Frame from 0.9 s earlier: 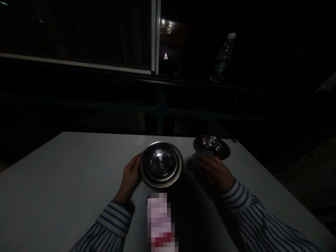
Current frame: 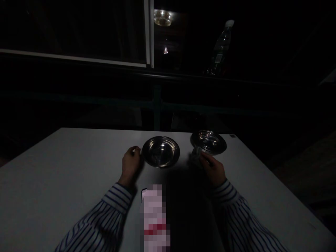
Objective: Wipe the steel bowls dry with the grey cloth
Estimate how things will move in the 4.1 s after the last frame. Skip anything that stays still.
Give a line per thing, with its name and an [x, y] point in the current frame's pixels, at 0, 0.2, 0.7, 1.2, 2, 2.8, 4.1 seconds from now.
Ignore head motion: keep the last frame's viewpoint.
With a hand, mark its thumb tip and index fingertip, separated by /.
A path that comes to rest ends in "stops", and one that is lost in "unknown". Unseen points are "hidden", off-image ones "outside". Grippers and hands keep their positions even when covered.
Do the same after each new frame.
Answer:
grey cloth: [196, 157] [193, 159] [189, 163] [194, 159] [190, 156] [195, 156] [205, 146]
left hand: [142, 147]/[141, 147] [163, 152]/[163, 150] [182, 151]/[184, 153] [188, 155]/[185, 149] [188, 148]/[189, 148] [192, 157]/[197, 154] [198, 160]/[198, 155]
right hand: [200, 157]/[197, 153] [197, 156]/[193, 150] [199, 157]/[196, 148] [203, 152]/[201, 149] [192, 167]/[191, 155] [199, 159]/[195, 155] [215, 134]/[216, 133]

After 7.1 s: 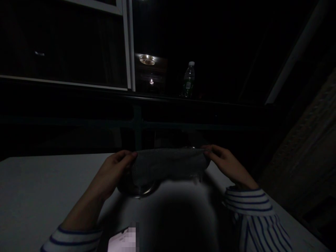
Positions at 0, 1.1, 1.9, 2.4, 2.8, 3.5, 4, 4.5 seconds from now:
steel bowl: [139, 183] [139, 183] [139, 183] [139, 183] [139, 183] [139, 183] [140, 178] [142, 174]
grey cloth: [169, 165] [167, 177] [166, 184] [167, 178] [165, 178] [172, 187] [180, 180] [180, 182]
left hand: [139, 154]/[138, 159] [159, 163]/[161, 165] [163, 167]/[164, 164] [163, 171]/[164, 169] [161, 169]/[163, 166] [133, 173]/[135, 172] unknown
right hand: [204, 151]/[201, 153] [188, 167]/[182, 165] [173, 165]/[172, 167] [174, 155]/[173, 154] [173, 157]/[167, 152] [179, 171]/[176, 167] [188, 168]/[186, 166] [187, 170]/[184, 167]

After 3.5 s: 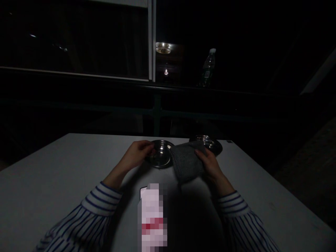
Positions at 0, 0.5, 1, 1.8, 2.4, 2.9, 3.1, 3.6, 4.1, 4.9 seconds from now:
steel bowl: [160, 153] [162, 151] [163, 149] [162, 146] [156, 145] [146, 141] [146, 143] [144, 144] [147, 144] [148, 144]
grey cloth: [187, 162] [194, 159] [194, 160] [193, 161] [169, 141] [157, 143] [160, 140] [158, 143] [160, 143] [161, 143]
right hand: [194, 150]/[191, 148] [202, 149]/[199, 148] [201, 151]/[198, 150] [200, 151]/[197, 149] [167, 147]/[164, 136] [159, 147]/[156, 137] [159, 146]/[156, 140] [157, 152]/[155, 139] [160, 150]/[157, 140] [158, 155]/[155, 144]

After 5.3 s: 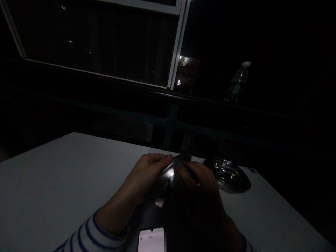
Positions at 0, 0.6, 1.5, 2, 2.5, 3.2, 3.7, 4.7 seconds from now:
right hand: [179, 184]/[175, 170] [178, 186]/[174, 170] [184, 179]/[179, 166] [178, 188]/[172, 175] [176, 190]/[172, 178] [178, 191]/[173, 180] [177, 188]/[172, 175] [179, 193]/[172, 180]

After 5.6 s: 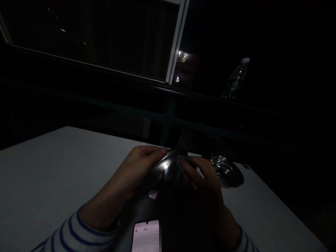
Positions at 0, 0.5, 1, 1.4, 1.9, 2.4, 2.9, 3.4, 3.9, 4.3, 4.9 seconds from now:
steel bowl: [165, 172] [166, 168] [171, 172] [172, 175] [168, 172] [168, 173] [171, 176] [167, 173] [175, 174] [174, 173] [168, 171]
grey cloth: [186, 169] [182, 168] [189, 169] [191, 169] [181, 168] [183, 169] [192, 170] [181, 165] [195, 167] [192, 167] [183, 166]
left hand: [170, 150]/[171, 161] [174, 154]/[174, 166] [176, 151]/[174, 167] [174, 147]/[173, 168] [176, 149]/[174, 169] [173, 147]/[173, 167] [172, 147]/[171, 165] [173, 148]/[169, 167] [170, 150]/[167, 167] [174, 151]/[172, 164] [171, 147]/[170, 158]
right hand: [180, 180]/[176, 167] [168, 192]/[164, 178] [183, 177]/[179, 165] [185, 174]/[181, 163] [174, 184]/[172, 167] [177, 184]/[173, 171] [181, 182]/[179, 167] [174, 186]/[172, 170] [197, 173]/[192, 161] [186, 177]/[182, 162] [176, 182]/[174, 165]

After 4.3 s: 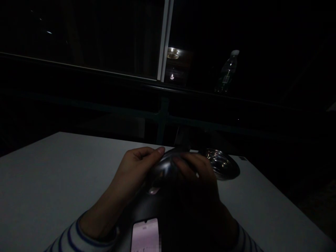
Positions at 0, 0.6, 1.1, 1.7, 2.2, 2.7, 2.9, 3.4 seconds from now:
grey cloth: [185, 163] [175, 163] [174, 162] [183, 160] [175, 163] [176, 164] [180, 158] [177, 158]
left hand: [166, 149]/[164, 162] [162, 145]/[162, 157] [164, 148]/[163, 161] [166, 149]/[165, 162] [165, 146]/[163, 166] [167, 149]/[167, 168] [171, 154]/[173, 160] [167, 154]/[170, 160]
right hand: [179, 174]/[175, 160] [170, 180]/[167, 163] [168, 186]/[163, 169] [178, 173]/[174, 159] [171, 179]/[167, 162] [166, 180]/[164, 163] [175, 173]/[172, 157] [177, 170]/[174, 157]

